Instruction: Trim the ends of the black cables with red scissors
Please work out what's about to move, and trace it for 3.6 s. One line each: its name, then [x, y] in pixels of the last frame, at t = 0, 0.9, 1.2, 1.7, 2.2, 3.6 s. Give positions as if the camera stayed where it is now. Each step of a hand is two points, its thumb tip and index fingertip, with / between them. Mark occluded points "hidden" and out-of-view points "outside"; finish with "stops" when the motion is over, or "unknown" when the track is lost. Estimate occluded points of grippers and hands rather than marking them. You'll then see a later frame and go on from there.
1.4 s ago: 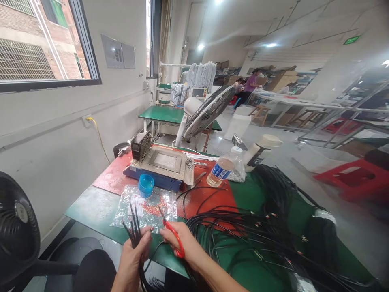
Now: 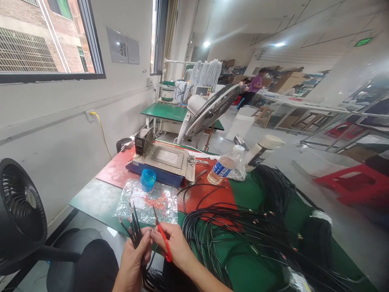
red-handled scissors: [162, 234] [164, 224] [163, 223] [164, 226] [164, 233] [167, 225]
left hand: [149, 230]/[152, 239] [153, 232]/[154, 251] [152, 232]/[153, 251] [154, 237]/[153, 255] [151, 232]/[154, 240] [153, 235]/[155, 252]
right hand: [150, 233]/[154, 242] [155, 227]/[158, 233] [154, 223]/[157, 234] [154, 230]/[160, 239] [150, 237]/[158, 241] [157, 225]/[160, 233]

